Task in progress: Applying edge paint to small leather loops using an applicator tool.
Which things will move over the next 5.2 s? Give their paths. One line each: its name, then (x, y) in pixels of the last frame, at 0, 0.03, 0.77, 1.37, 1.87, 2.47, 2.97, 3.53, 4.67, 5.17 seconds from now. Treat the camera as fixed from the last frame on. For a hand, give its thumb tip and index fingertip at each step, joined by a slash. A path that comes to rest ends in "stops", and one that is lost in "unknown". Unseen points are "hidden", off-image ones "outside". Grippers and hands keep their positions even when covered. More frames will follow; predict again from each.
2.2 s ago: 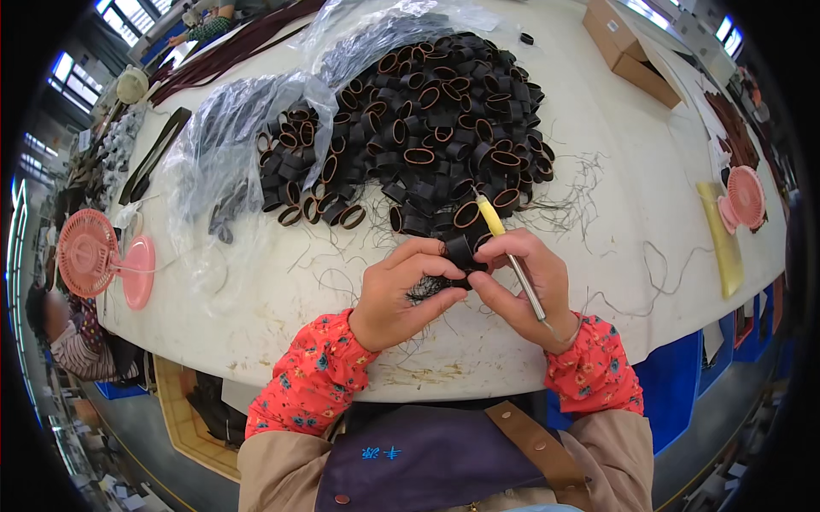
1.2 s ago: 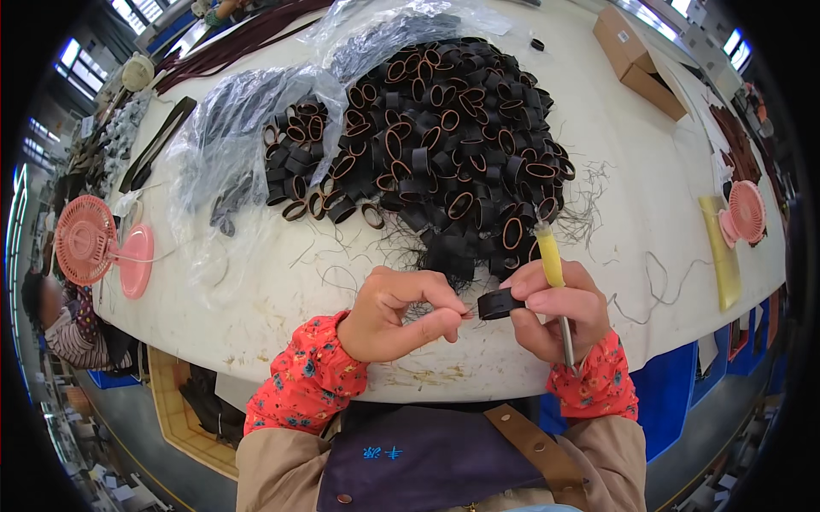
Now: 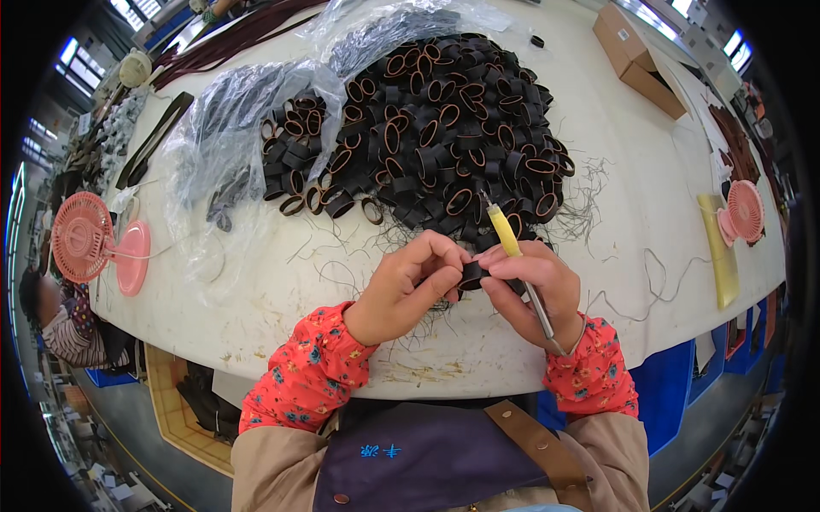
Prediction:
metal pen tool with yellow grip: (520, 271) (520, 271) (558, 257) (548, 259) (546, 261) (559, 255) (526, 259) (520, 276) (538, 270) (543, 269)
left hand: (455, 270)/(458, 263) (455, 270)/(456, 263) (453, 271)/(451, 264) (456, 275)/(453, 268) (455, 275)/(452, 269) (454, 272)/(453, 265) (432, 242)/(440, 231) (456, 272)/(463, 266) (451, 265)/(448, 259) (447, 261)/(446, 254)
right hand: (487, 279)/(499, 265) (486, 281)/(498, 265) (561, 248)/(526, 252) (540, 255)/(509, 268) (538, 255)/(506, 268) (553, 251)/(520, 251) (490, 273)/(500, 244) (482, 295)/(494, 266) (523, 267)/(497, 266) (527, 266)/(504, 262)

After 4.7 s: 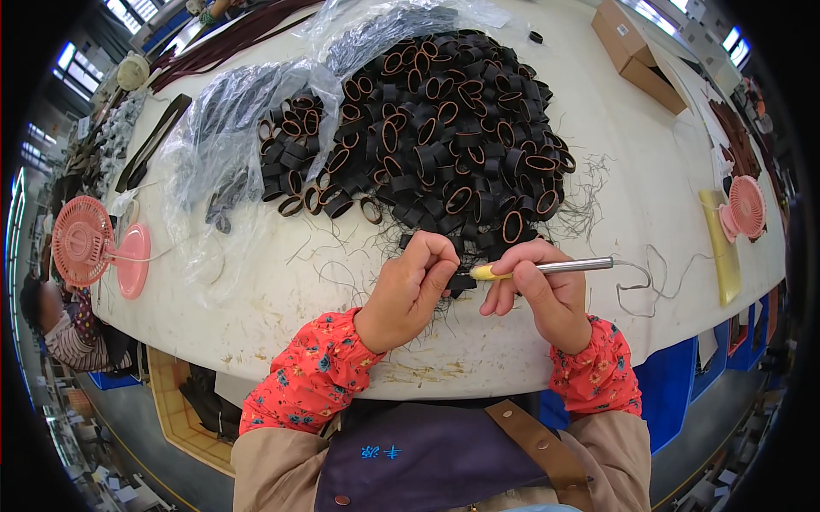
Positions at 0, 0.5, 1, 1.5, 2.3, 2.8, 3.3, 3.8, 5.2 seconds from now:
metal pen tool with yellow grip: (538, 269) (543, 268) (510, 262) (517, 258) (516, 258) (518, 256) (565, 258) (549, 265) (521, 251)
black leather loop: (460, 280) (459, 277) (466, 263) (473, 258) (476, 265) (474, 261) (452, 242) (459, 248) (483, 245)
left hand: (450, 264)/(448, 258) (447, 260)/(445, 254) (443, 253)/(437, 236) (470, 287)/(464, 278) (465, 287)/(461, 280) (458, 280)/(451, 274) (446, 266)/(438, 264) (448, 272)/(442, 268) (450, 283)/(463, 277)
right hand: (524, 266)/(497, 265) (527, 266)/(504, 261) (484, 276)/(485, 252) (490, 270)/(495, 246) (496, 277)/(501, 248) (496, 268)/(500, 243) (560, 252)/(535, 240) (536, 260)/(515, 255) (491, 265)/(498, 247)

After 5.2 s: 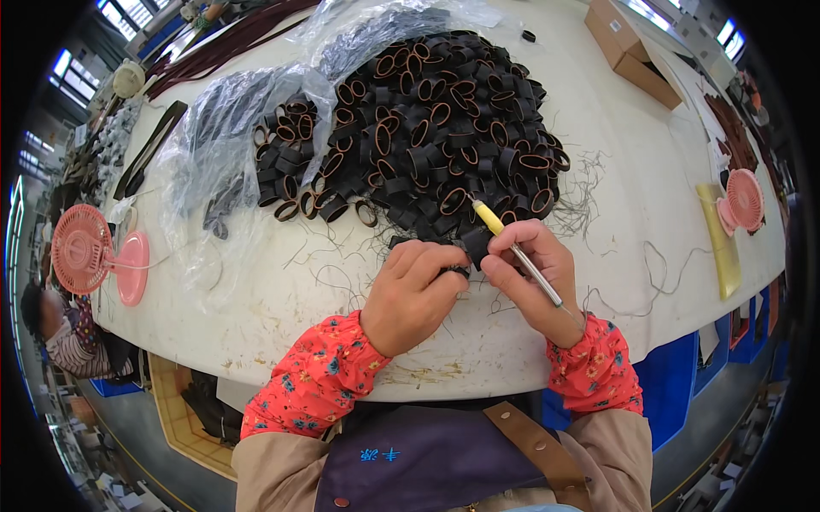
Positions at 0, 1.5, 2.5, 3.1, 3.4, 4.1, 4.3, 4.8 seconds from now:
metal pen tool with yellow grip: (516, 251) (505, 271) (510, 260) (548, 259) (538, 258) (524, 253) (512, 256) (519, 250)
black leather loop: (478, 246) (468, 271) (471, 265) (447, 239) (453, 246) (462, 257) (469, 264) (480, 252)
left hand: (446, 284)/(459, 278) (459, 287)/(453, 286) (455, 279)/(451, 278) (443, 260)/(438, 258) (447, 268)/(443, 265) (450, 282)/(448, 278) (453, 291)/(462, 291) (462, 283)/(460, 249)
right hand: (487, 265)/(494, 247) (482, 281)/(488, 269) (492, 273)/(494, 257) (540, 255)/(519, 245) (530, 254)/(508, 248) (510, 253)/(503, 241) (488, 263)/(490, 248) (498, 260)/(502, 242)

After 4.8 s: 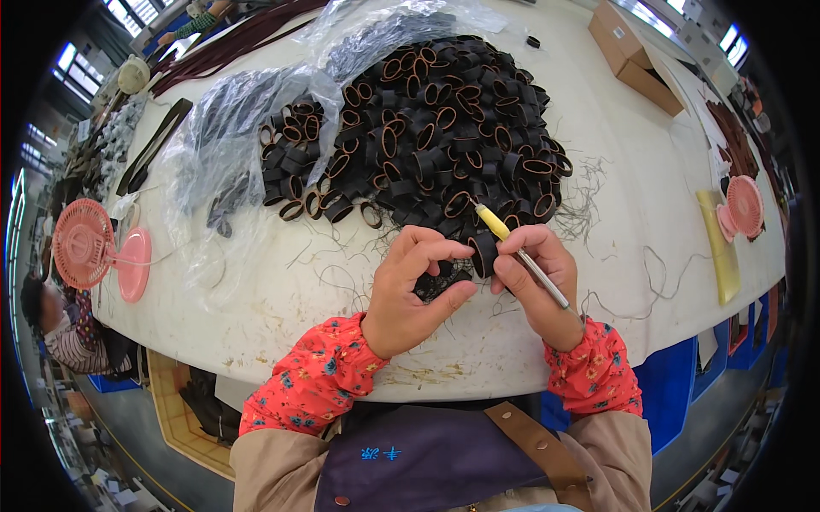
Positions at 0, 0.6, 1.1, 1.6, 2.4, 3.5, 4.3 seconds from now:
metal pen tool with yellow grip: (520, 253) (524, 251) (514, 258) (537, 234) (545, 257) (556, 252) (562, 250)
black leather loop: (483, 255) (487, 254) (479, 265) (457, 251) (452, 248) (368, 191) hidden
left hand: (464, 284)/(464, 251) (466, 282)/(467, 253) (464, 276)/(464, 264) (447, 261)/(451, 256) (442, 257)/(450, 250) (365, 208)/(356, 194) (259, 165)/(249, 152)
right hand: (501, 262)/(504, 245) (507, 259)/(507, 244) (500, 268)/(500, 253) (538, 241)/(520, 216) (543, 252)/(517, 252) (558, 243)/(533, 244) (565, 241)/(539, 241)

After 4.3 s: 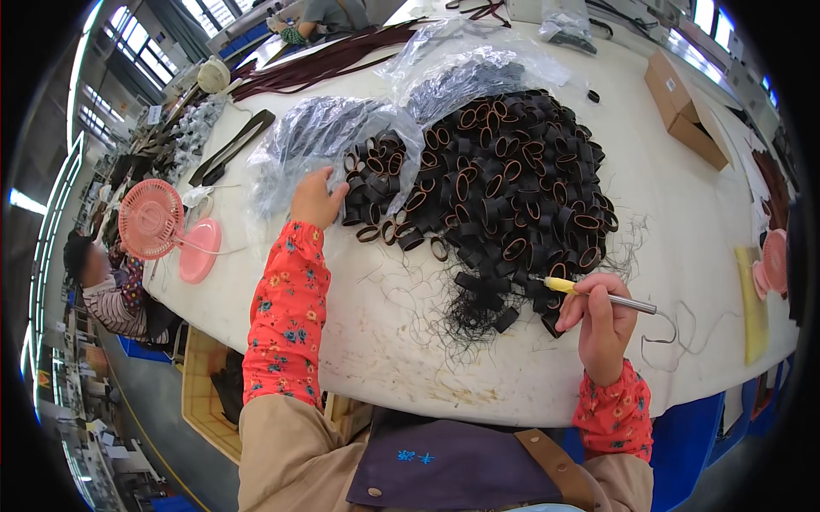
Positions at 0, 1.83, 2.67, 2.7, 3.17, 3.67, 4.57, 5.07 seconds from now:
metal pen tool with yellow grip: (597, 296) (604, 295) (597, 291) (597, 290) (568, 294) (578, 295) stops
black leather loop: (505, 319) (505, 319) (502, 316) (503, 316) (524, 300) stops
clear plastic bag of leather loops: (323, 160) (327, 142) (334, 146) (334, 146) (334, 146) (334, 146) (334, 146) (324, 148)
left hand: (340, 186)/(332, 172) (319, 166)/(316, 147) (505, 330)/(508, 311) (507, 330)/(509, 311) (515, 321)/(527, 285) (471, 281)/(473, 258) (293, 168)/(300, 148) (301, 154)/(278, 134)
right hand: (600, 287)/(579, 286) (607, 289)/(587, 288) (593, 285)/(581, 273) (593, 286)/(580, 274) (534, 309)/(548, 288) (547, 303)/(554, 289) stops

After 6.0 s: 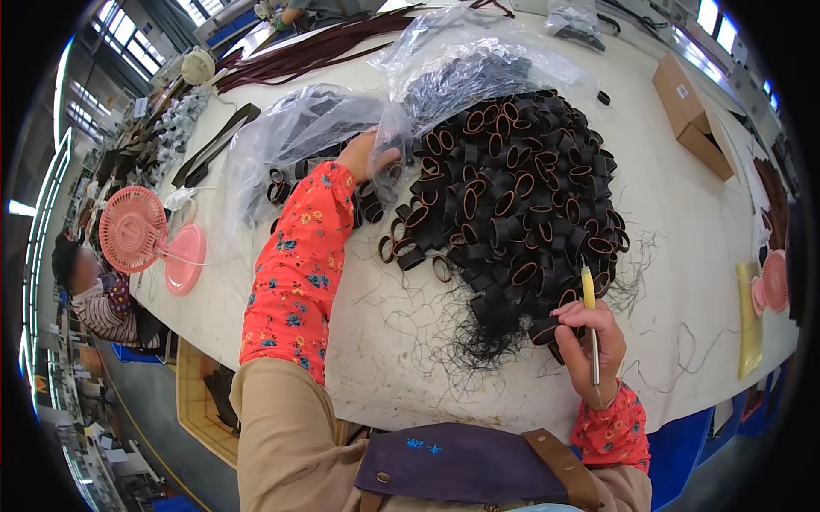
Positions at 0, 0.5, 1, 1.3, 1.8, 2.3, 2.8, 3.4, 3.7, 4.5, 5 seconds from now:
metal pen tool with yellow grip: (592, 323) (589, 327) (589, 323) (591, 325) (592, 325) (593, 325) (595, 320) (587, 335) (573, 339) stops
black leather loop: (545, 330) (543, 335) (543, 332) (543, 334) (544, 334) (545, 333) (550, 328) (541, 327) (527, 330) (534, 325) (530, 333)
clear plastic bag of leather loops: (314, 141) (299, 150) (307, 167) (308, 170) (309, 166) (307, 163) (324, 168) stops
left hand: (395, 155)/(398, 129) (330, 280)/(331, 254) (334, 284)/(333, 281) (344, 308)/(342, 301) (374, 288)/(372, 282) (371, 270)/(373, 258) (386, 292)/(385, 287) (535, 337)/(550, 299) (521, 336)/(532, 315) (517, 327)/(529, 295) (515, 333)/(522, 322)

